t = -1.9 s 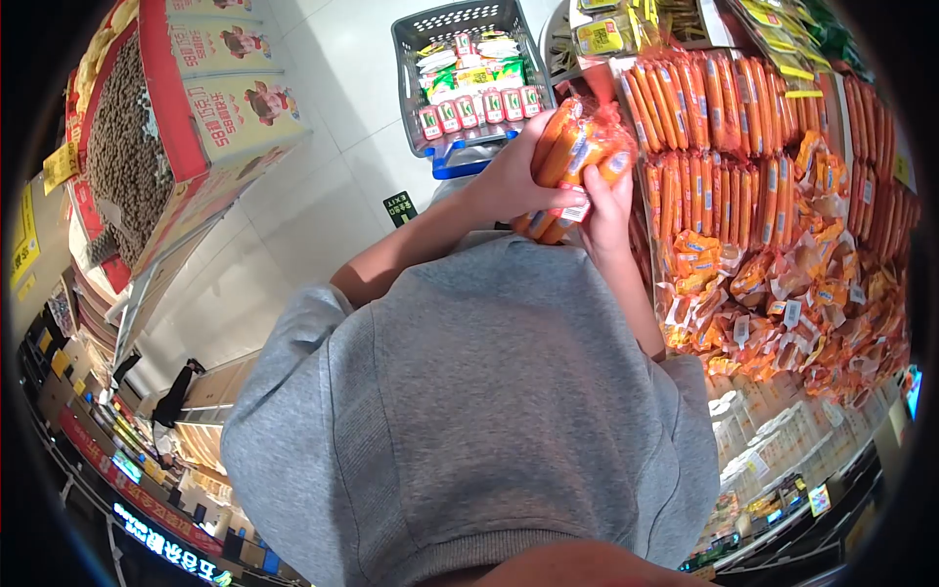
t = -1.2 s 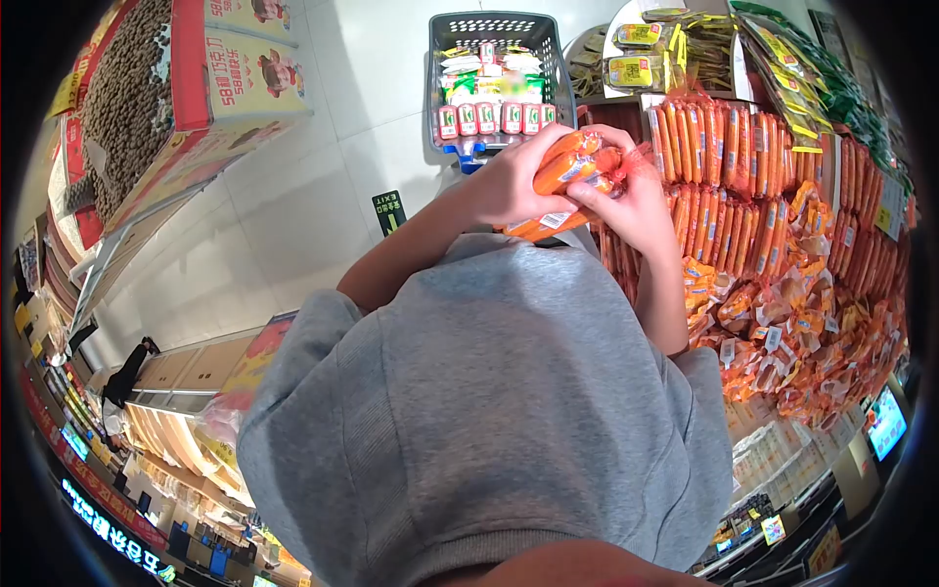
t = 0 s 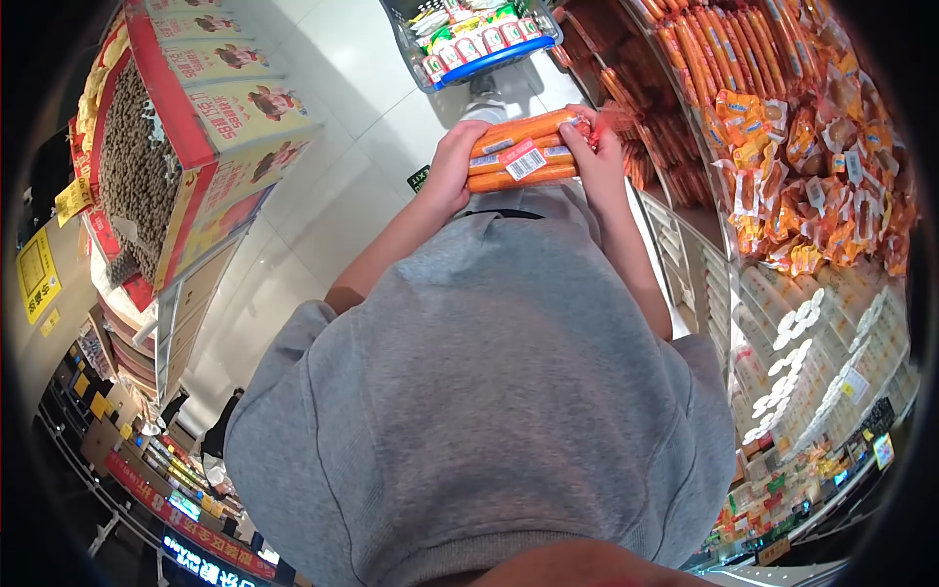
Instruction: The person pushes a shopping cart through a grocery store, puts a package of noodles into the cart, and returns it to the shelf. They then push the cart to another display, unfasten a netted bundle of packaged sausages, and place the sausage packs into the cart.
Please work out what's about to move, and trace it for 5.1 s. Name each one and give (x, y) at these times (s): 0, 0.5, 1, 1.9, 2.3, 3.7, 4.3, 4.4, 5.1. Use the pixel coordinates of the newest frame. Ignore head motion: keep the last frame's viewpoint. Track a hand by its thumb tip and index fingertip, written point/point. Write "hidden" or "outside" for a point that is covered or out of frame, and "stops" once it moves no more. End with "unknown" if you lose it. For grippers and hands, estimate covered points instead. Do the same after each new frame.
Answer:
red-netted bundle of orange sausages with barcode label: (522, 153) (444, 25) outside outside (788, 122) (785, 105) stops
left hand: (480, 123)/(491, 126) (402, 24)/(409, 26) (386, 3)/(393, 5) outside (745, 60)/(762, 54) (792, 91)/(791, 89) stops
right hand: (564, 126)/(566, 109) (472, 3)/outside outside outside (795, 148)/(796, 138) (794, 99)/(792, 95) (790, 95)/(786, 90) stops

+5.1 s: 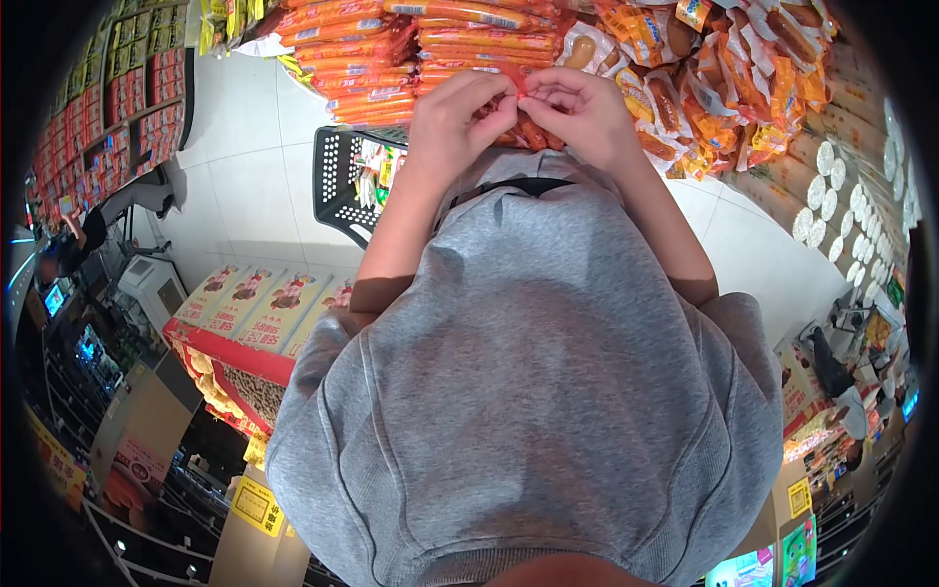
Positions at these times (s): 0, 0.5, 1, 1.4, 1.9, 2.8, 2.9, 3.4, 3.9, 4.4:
left hand: (510, 101)/(510, 87) (513, 95)/(510, 76) (518, 102)/(515, 79) (527, 107)/(520, 89) (529, 93)/(530, 75) (530, 72)/(534, 61) (532, 74)/(536, 62) (527, 68)/(531, 60) (524, 67)/(528, 61) (531, 73)/(533, 66)
right hand: (523, 103)/(522, 89) (526, 98)/(534, 82) (528, 110)/(522, 90) (544, 98)/(536, 92) (543, 95)/(538, 86) (545, 76)/(540, 72) (545, 75)/(541, 70) stops

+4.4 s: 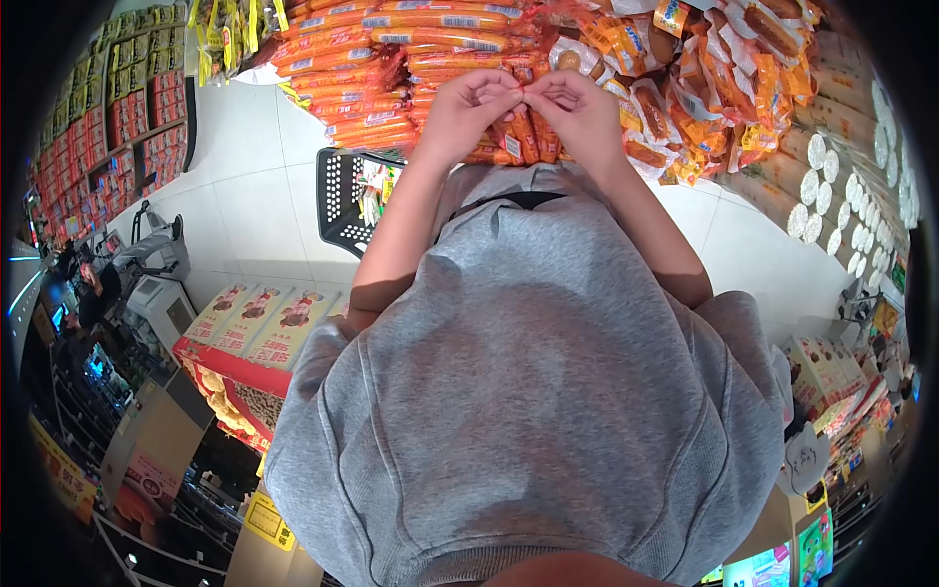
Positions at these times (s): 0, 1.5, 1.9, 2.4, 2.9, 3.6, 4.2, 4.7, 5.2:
red-netted bundle of orange sausages with barcode label: (524, 134) (528, 138) (528, 139) (518, 151) (539, 128) (555, 193) (489, 212) (450, 244) (370, 295)
left hand: (515, 94)/(517, 87) (527, 105)/(523, 99) (522, 101)/(525, 104) (520, 129)/(513, 120) (507, 120)/(521, 120) (422, 132)/(464, 103) (421, 215)/(440, 202) (407, 253)/(412, 244) (346, 302)/(355, 288)
right hand: (528, 96)/(530, 87) (527, 110)/(529, 102) (529, 113)/(532, 107) (525, 137)/(530, 132) (532, 143)/(527, 115) (679, 181)/(640, 170) (565, 160)/(556, 171) (502, 198)/(489, 204) (378, 272)/(376, 275)

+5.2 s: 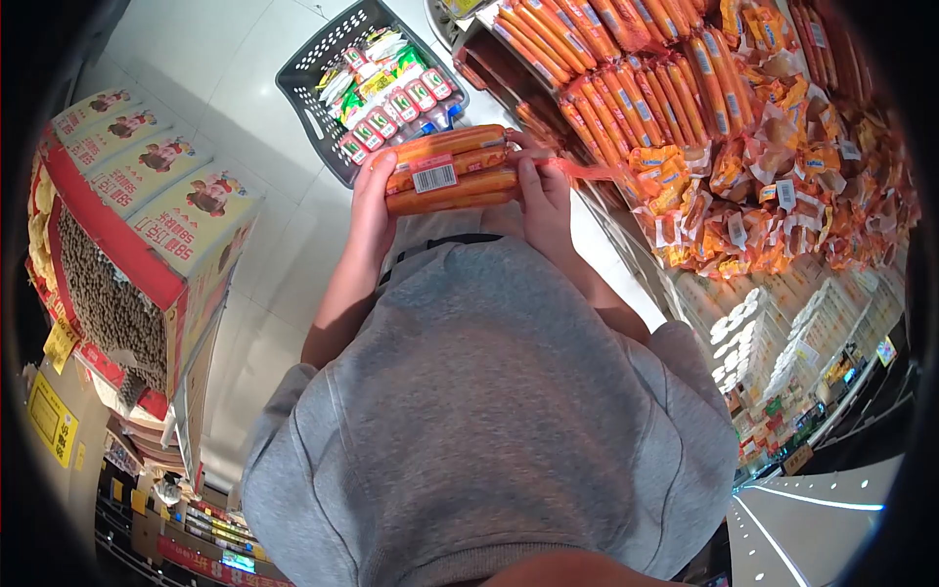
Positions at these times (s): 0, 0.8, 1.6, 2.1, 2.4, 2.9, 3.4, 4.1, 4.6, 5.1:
red-netted bundle of orange sausages with barcode label: (450, 170) (345, 146) (349, 90) (335, 65) (346, 66) (346, 66) (342, 66) stops
left hand: (385, 154)/(400, 147) (302, 152)/(319, 146) (322, 95)/(329, 98) (314, 71)/(311, 77) (327, 68)/(308, 78) (336, 70)/(314, 74) (327, 73)/(311, 73) (464, 96)/(475, 96) (597, 117)/(595, 126) (605, 109)/(601, 121)
right hand: (528, 160)/(507, 159) (381, 113)/(381, 120) (367, 64)/(368, 71) (345, 58)/(348, 58) (350, 61)/(347, 56) (347, 69)/(346, 58) (360, 84)/(365, 75) (547, 147)/(534, 146) (614, 154)/(600, 145) (612, 144)/(602, 132)

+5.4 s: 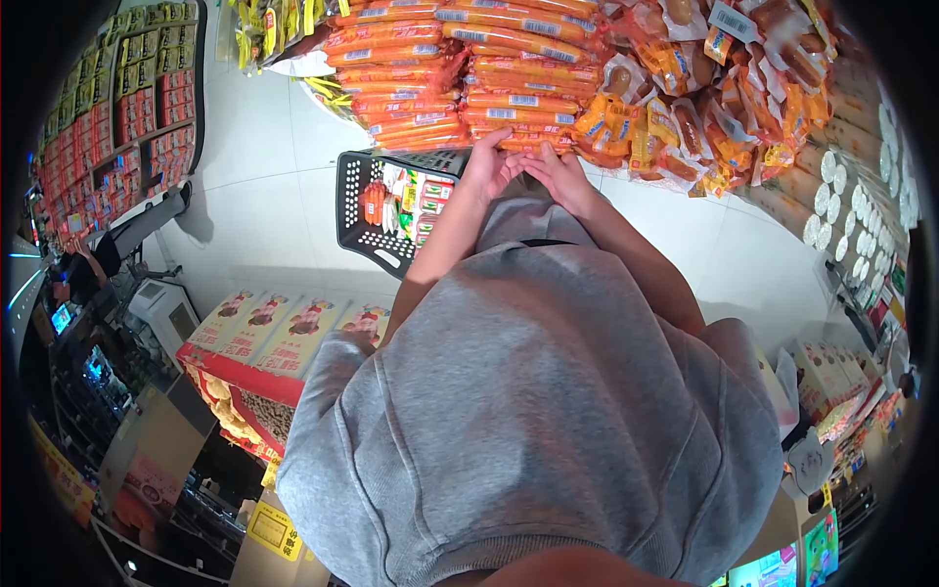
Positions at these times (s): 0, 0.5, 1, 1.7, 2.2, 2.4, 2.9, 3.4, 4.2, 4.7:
red-netted bundle of orange sausages: (519, 132) (519, 132) (519, 132) (519, 132) (527, 143) (528, 146) (529, 155) (528, 172) (522, 193) (512, 185)
left hand: (507, 129)/(522, 135) (509, 139)/(519, 141) (501, 148)/(507, 145) (488, 151)/(490, 147) (489, 149)/(491, 146) (490, 156)/(493, 146) (490, 183)/(495, 147) (496, 207)/(488, 166) (490, 197)/(489, 188) (489, 196)/(488, 184)
right hand: (543, 145)/(530, 143) (551, 154)/(539, 154) (556, 156)/(544, 157) (559, 148)/(545, 155) (548, 151)/(541, 146) (549, 159)/(544, 150) (550, 186)/(551, 163) (553, 200)/(552, 165) (553, 213)/(549, 193) (553, 206)/(545, 188)

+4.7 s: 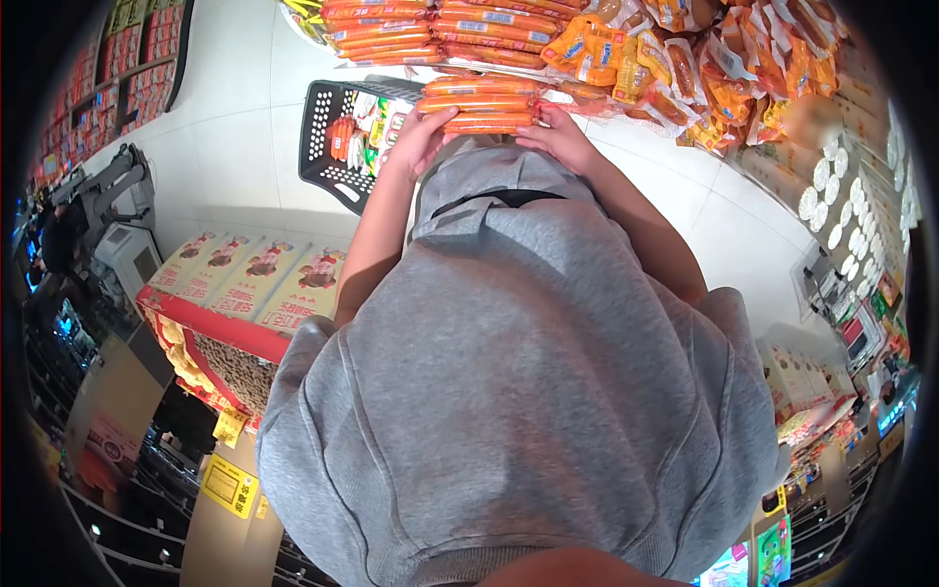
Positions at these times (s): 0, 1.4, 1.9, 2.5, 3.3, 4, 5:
red-netted bundle of orange sausages: (481, 106) (490, 74) (489, 68) (487, 69) (490, 68) (486, 86) (567, 130)
left hand: (452, 107)/(453, 98) (462, 63)/(468, 63) (466, 49)/(470, 53) (462, 57)/(464, 60) (444, 70)/(451, 70) (455, 102)/(448, 72) (488, 45)/(497, 17)
right hand: (522, 124)/(516, 108) (536, 73)/(527, 70) (528, 61)/(526, 69) (534, 69)/(529, 69) (535, 82)/(532, 77) (522, 116)/(532, 84) (617, 119)/(581, 106)

